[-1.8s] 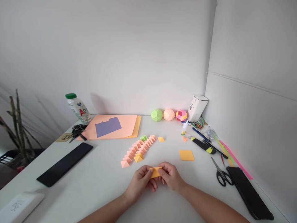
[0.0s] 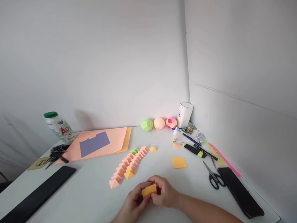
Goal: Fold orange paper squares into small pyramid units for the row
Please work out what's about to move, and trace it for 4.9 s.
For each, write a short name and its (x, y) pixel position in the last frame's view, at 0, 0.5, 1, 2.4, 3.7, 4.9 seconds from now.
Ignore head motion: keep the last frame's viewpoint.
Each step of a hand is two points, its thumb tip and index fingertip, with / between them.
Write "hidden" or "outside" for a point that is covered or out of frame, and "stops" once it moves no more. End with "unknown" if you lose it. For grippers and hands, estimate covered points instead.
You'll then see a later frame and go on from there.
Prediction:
orange paper square: (149, 191) (147, 184) (148, 184) (148, 181) (146, 184) (147, 185)
left hand: (150, 195)/(153, 184) (148, 187)/(147, 179) (148, 186)/(147, 180) (145, 182)/(141, 186) (149, 188)/(148, 176) (144, 181)/(149, 179)
right hand: (154, 198)/(147, 187) (156, 189)/(150, 177) (149, 186)/(148, 180) (150, 184)/(150, 182) (150, 189)/(147, 176) (153, 183)/(147, 179)

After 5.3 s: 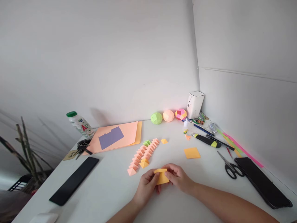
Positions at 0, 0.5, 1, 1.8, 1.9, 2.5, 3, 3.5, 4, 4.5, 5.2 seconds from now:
orange paper square: (161, 176) (161, 172) (160, 172) (160, 172) (160, 172) (162, 169) (161, 170) (160, 170) (161, 171) stops
left hand: (160, 171)/(163, 175) (160, 170)/(161, 178) (158, 169)/(160, 175) (158, 169)/(159, 176) (158, 169)/(160, 176) (164, 175)/(164, 179) (162, 173)/(163, 177) (161, 173)/(164, 172) (162, 174)/(166, 175) (162, 173)/(164, 182) (161, 173)/(163, 188)
right hand: (165, 172)/(163, 173) (167, 170)/(168, 171) (168, 180)/(161, 172) (164, 182)/(161, 175) (163, 180)/(161, 176) (164, 174)/(166, 177) (164, 173)/(165, 165) (164, 172)/(167, 179) (164, 171)/(167, 180) (164, 171)/(169, 180) (163, 176)/(167, 179)

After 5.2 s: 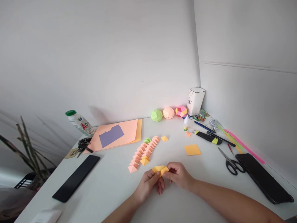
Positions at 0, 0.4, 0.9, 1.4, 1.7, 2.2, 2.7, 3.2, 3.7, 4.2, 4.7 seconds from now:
orange paper square: (161, 170) (160, 170) (162, 171) (161, 171) (162, 168) (163, 166) (161, 165) (161, 165) (161, 164) (162, 165) (162, 167)
left hand: (161, 170)/(164, 185) (161, 170)/(165, 187) (165, 174)/(164, 178) (165, 173)/(161, 179) (164, 172)/(163, 179) (160, 169)/(163, 176) (159, 166)/(162, 168) stops
right hand: (163, 173)/(168, 176) (163, 173)/(170, 177) (164, 172)/(171, 177) (164, 170)/(166, 176) (167, 167)/(170, 177) (168, 166)/(170, 177) (166, 167)/(166, 172) (165, 171)/(169, 168) (165, 167)/(165, 165) (165, 168)/(166, 166) (165, 167)/(167, 170)

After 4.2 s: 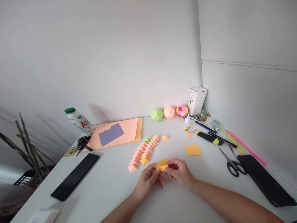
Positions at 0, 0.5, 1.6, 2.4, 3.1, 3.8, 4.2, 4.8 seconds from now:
orange paper square: (162, 165) (162, 167) (161, 169) (160, 167) (162, 171) (162, 166) (162, 165) (162, 164)
left hand: (161, 169)/(163, 168) (161, 169)/(163, 169) (162, 170)/(165, 173) (163, 170)/(163, 177) (164, 173)/(162, 178) (162, 170)/(159, 175) (160, 169)/(157, 174) (159, 168)/(155, 172)
right hand: (165, 168)/(166, 166) (165, 167)/(167, 171) (164, 167)/(168, 171) (164, 167)/(167, 172) (166, 176)/(168, 177) (170, 171)/(173, 172) (170, 170)/(175, 170) (171, 168)/(174, 168)

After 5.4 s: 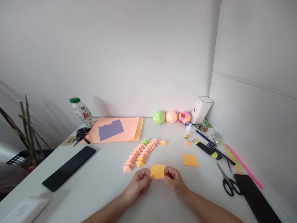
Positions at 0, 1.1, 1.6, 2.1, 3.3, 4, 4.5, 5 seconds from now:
right hand: (164, 178)/(169, 179) (165, 203)/(175, 194) (166, 212)/(173, 200) (167, 213)/(174, 200) (159, 175)/(157, 177) (155, 177)/(159, 183) (155, 177)/(158, 184) (156, 179)/(155, 182)

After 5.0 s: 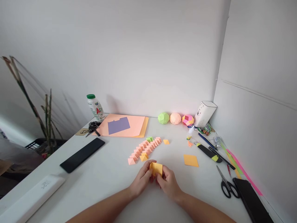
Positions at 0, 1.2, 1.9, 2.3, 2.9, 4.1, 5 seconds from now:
left hand: (154, 169)/(156, 164) (155, 161)/(156, 168) (157, 163)/(156, 170) (159, 170)/(161, 173) (160, 171)/(158, 174) (158, 168)/(158, 171) (160, 169)/(157, 174)
right hand: (157, 173)/(156, 176) (161, 175)/(159, 163) (160, 173)/(160, 174) (162, 168)/(163, 173) (162, 168)/(164, 172) (162, 166)/(164, 175) (162, 167)/(163, 175)

